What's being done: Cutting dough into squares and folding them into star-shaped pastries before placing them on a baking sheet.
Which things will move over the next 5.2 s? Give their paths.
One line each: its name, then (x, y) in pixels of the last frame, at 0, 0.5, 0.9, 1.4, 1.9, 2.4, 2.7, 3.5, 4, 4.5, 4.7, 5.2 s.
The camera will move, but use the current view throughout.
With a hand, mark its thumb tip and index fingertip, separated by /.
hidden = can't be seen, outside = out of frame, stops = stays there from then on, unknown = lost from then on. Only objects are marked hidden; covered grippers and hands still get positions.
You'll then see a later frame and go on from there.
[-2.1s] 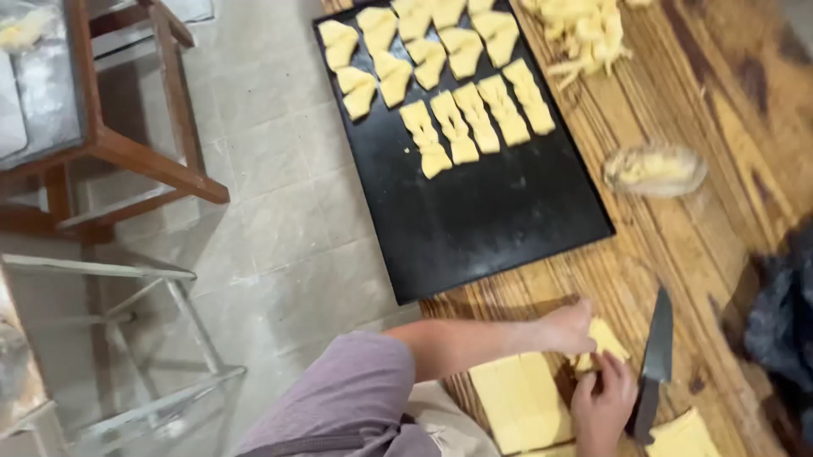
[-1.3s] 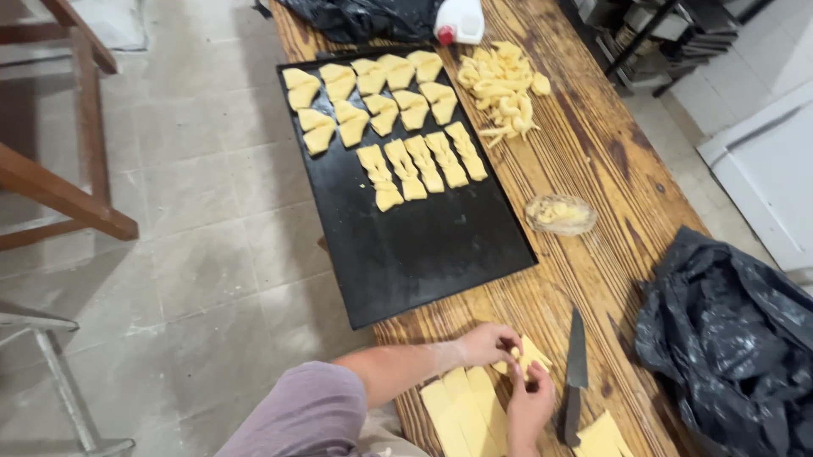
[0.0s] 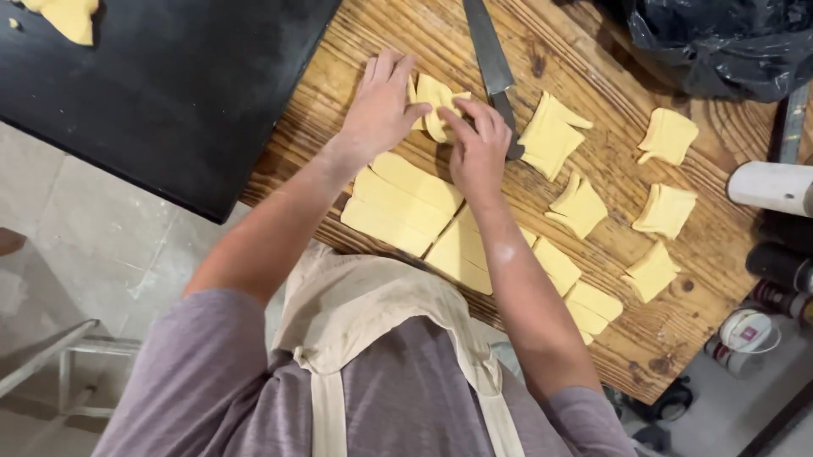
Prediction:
yellow slit dough square for a star pastry: (436, 105) (436, 98) (438, 93) (428, 93) (432, 93) (425, 101) (427, 110) (435, 105) (429, 105) (425, 109) (425, 111) (420, 116)
left hand: (432, 107)/(414, 56) (415, 94)/(430, 76) (423, 99)/(421, 83) (398, 103)/(415, 95) (408, 96)/(426, 101) (411, 122)/(412, 114) (424, 113)/(428, 94) (422, 113)/(420, 107) (414, 106)/(420, 102) (414, 120)/(414, 107) (413, 122)/(401, 124) (408, 161)/(415, 132)
right hand: (465, 131)/(440, 109) (438, 118)/(446, 107) (431, 127)/(440, 113) (433, 122)/(435, 108) (426, 121)/(433, 111) (424, 115)/(426, 105) (412, 141)/(435, 108) (430, 122)/(440, 121) (427, 116)/(427, 114) (416, 123)/(415, 128) (423, 135)/(429, 115) (419, 125)/(435, 80)

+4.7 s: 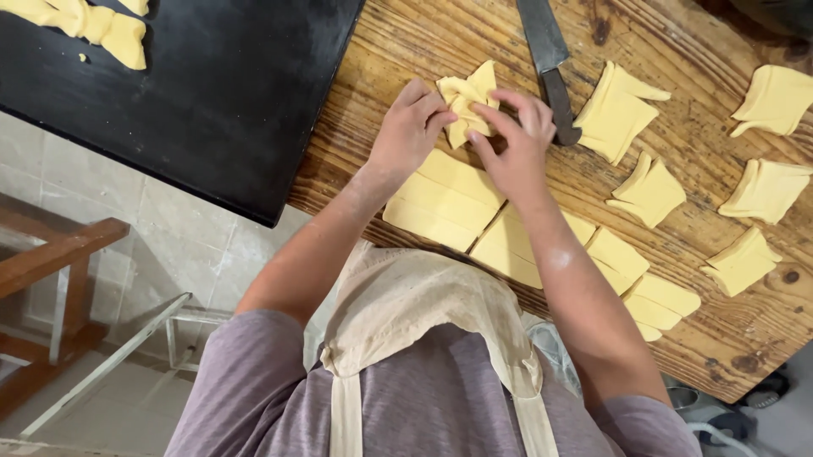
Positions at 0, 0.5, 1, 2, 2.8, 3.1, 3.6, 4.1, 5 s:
yellow slit dough square for a star pastry: (467, 102) (463, 106) (466, 70) (468, 38) (473, 42) (468, 40) (471, 45) (453, 2) (453, 2)
yellow slit dough square for a star pastry: (616, 112) (616, 112) (616, 112) (616, 112) (616, 112) (616, 112) (616, 112) (608, 110) (578, 135)
kitchen knife with dark handle: (546, 52) (546, 52) (546, 52) (546, 52) (546, 52) (546, 52) (548, 48) outside outside
left hand: (455, 114)/(443, 117) (451, 156)/(458, 124) (397, 151)/(415, 140) (477, 76)/(473, 53) (473, 61)/(469, 60) (448, 96)/(474, 56) (454, 84)/(462, 47) (429, 44)/outside (569, 129)/(575, 111)
right hand: (466, 129)/(471, 107) (461, 118)/(478, 66) (467, 54)/(477, 52) (468, 42)/(473, 34) (475, 79)/(485, 64) (475, 73)/(488, 40) (550, 136)/(570, 104) (613, 89)/(662, 55) (592, 123)/(600, 108)

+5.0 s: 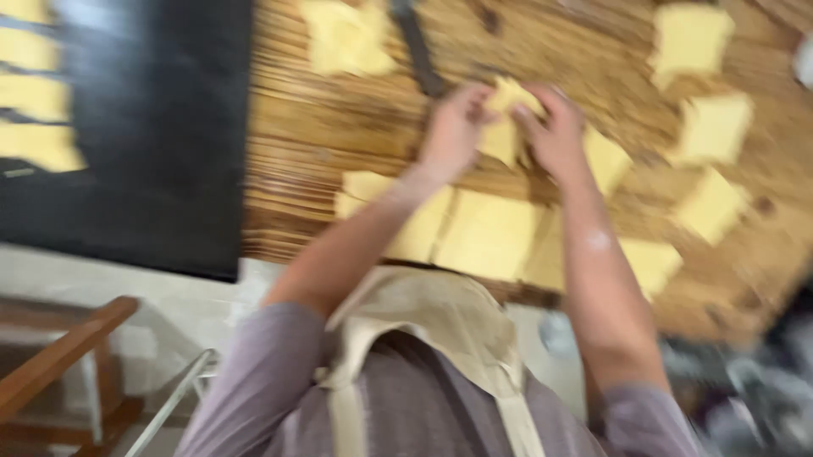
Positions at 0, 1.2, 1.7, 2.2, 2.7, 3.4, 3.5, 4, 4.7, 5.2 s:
yellow slit dough square for a star pastry: (508, 118) (506, 107) (502, 102) (500, 108) (509, 106) (501, 104) stops
left hand: (496, 116)/(496, 97) (478, 108)/(477, 100) (455, 104)/(471, 103) (492, 106)/(500, 81) (500, 99)/(496, 85) (486, 142)/(479, 136) (491, 133)/(485, 119) (480, 105)/(480, 82) (457, 116)/(475, 109) (491, 99)/(505, 84)
right hand: (513, 105)/(519, 89) (494, 136)/(496, 126) (497, 114)/(509, 113) (483, 135)/(496, 115) (497, 134)/(498, 122) (492, 131)/(492, 118) (485, 137)/(487, 137) (474, 135)/(492, 108) (478, 116)/(486, 107) (492, 140)/(490, 119)

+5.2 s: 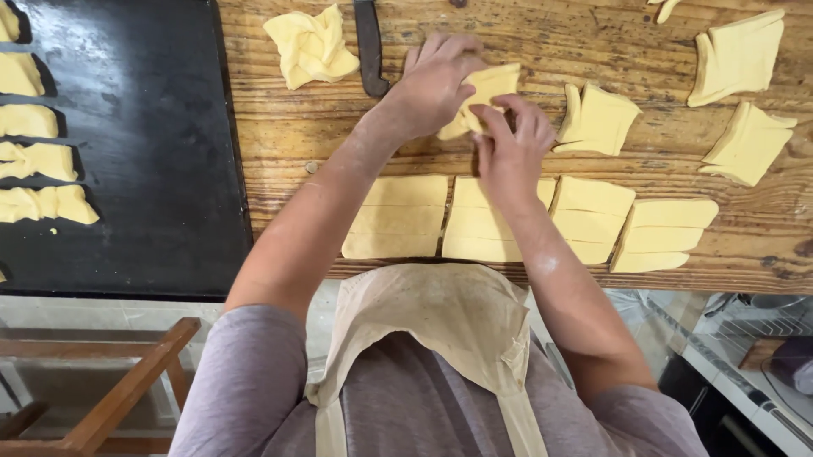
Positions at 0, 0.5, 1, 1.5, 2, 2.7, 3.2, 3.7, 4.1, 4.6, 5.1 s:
left hand: (473, 88)/(487, 69) (458, 105)/(458, 75) (461, 105)/(467, 75) (465, 107)/(460, 73) (441, 120)/(452, 106) (466, 107)/(469, 89) (458, 116)/(460, 101) (470, 115)/(464, 103) (467, 108)/(475, 99) (471, 142)/(484, 121) (437, 135)/(452, 115)
right hand: (483, 130)/(474, 110) (501, 91)/(498, 87) outside/(468, 50) (459, 139)/(482, 105) (470, 126)/(482, 114) (463, 130)/(462, 119) (477, 134)/(479, 116) (473, 122)/(484, 116) (479, 115)/(478, 115) (502, 154)/(489, 122) (467, 120)/(488, 105)

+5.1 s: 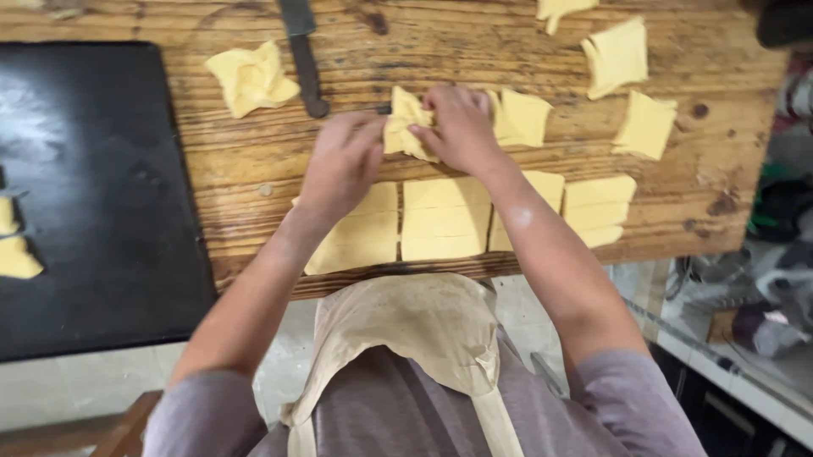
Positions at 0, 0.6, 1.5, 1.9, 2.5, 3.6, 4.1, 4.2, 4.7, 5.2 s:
yellow slit dough square for a star pastry: (410, 123) (414, 66) stops
small yellow slit dough square for a star pastry: (520, 118) (511, 121) (494, 126) (490, 125) (499, 119) (506, 117) (503, 117) (504, 119) (506, 122) (510, 123)
left hand: (379, 144)/(389, 124) (489, 152)/(476, 124) (493, 121)/(493, 119) (489, 113)/(485, 115) (495, 136)/(498, 127) (502, 109)/(497, 136) (487, 120)/(499, 114) (479, 133)/(494, 132) (517, 110)/(517, 90) (514, 109)/(508, 95)
right hand: (405, 131)/(422, 117) (525, 131)/(532, 100) (532, 134)/(512, 93) (498, 152)/(507, 129) (494, 140)/(500, 129) (532, 121)/(523, 108) (512, 137)/(514, 131) (514, 133)/(515, 128) (506, 153)/(520, 128) (552, 125)/(530, 108)

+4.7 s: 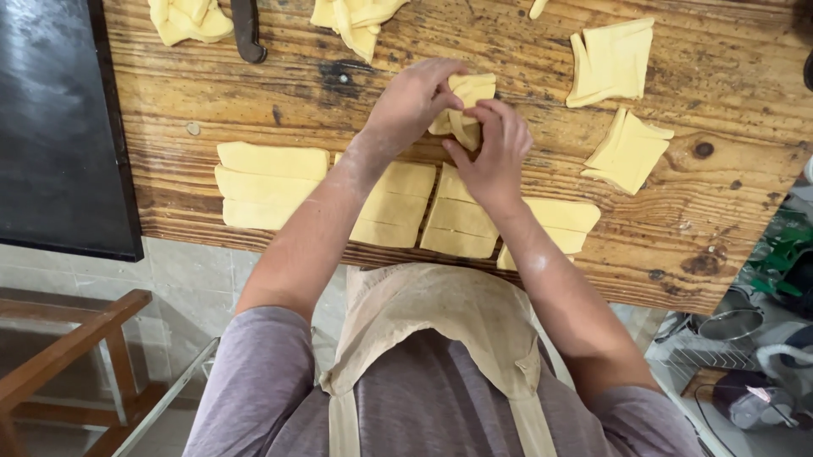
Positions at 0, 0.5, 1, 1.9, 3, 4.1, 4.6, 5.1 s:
small yellow slit dough square for a star pastry: (465, 107) (471, 108) (468, 106) (477, 109) (491, 102) stops
left hand: (463, 95)/(469, 72) (463, 93)/(462, 76) (458, 121)/(450, 92) (452, 126)/(459, 127) (478, 107)/(470, 110) (473, 93)/(455, 111) (472, 105)/(466, 107) (465, 143)/(476, 119)
right hand: (447, 141)/(468, 117) (503, 121)/(479, 96) (473, 123)/(478, 107) (466, 122)/(471, 113) (485, 126)/(493, 122) (480, 108)/(488, 115) (473, 122)/(473, 115) (502, 143)/(485, 118)

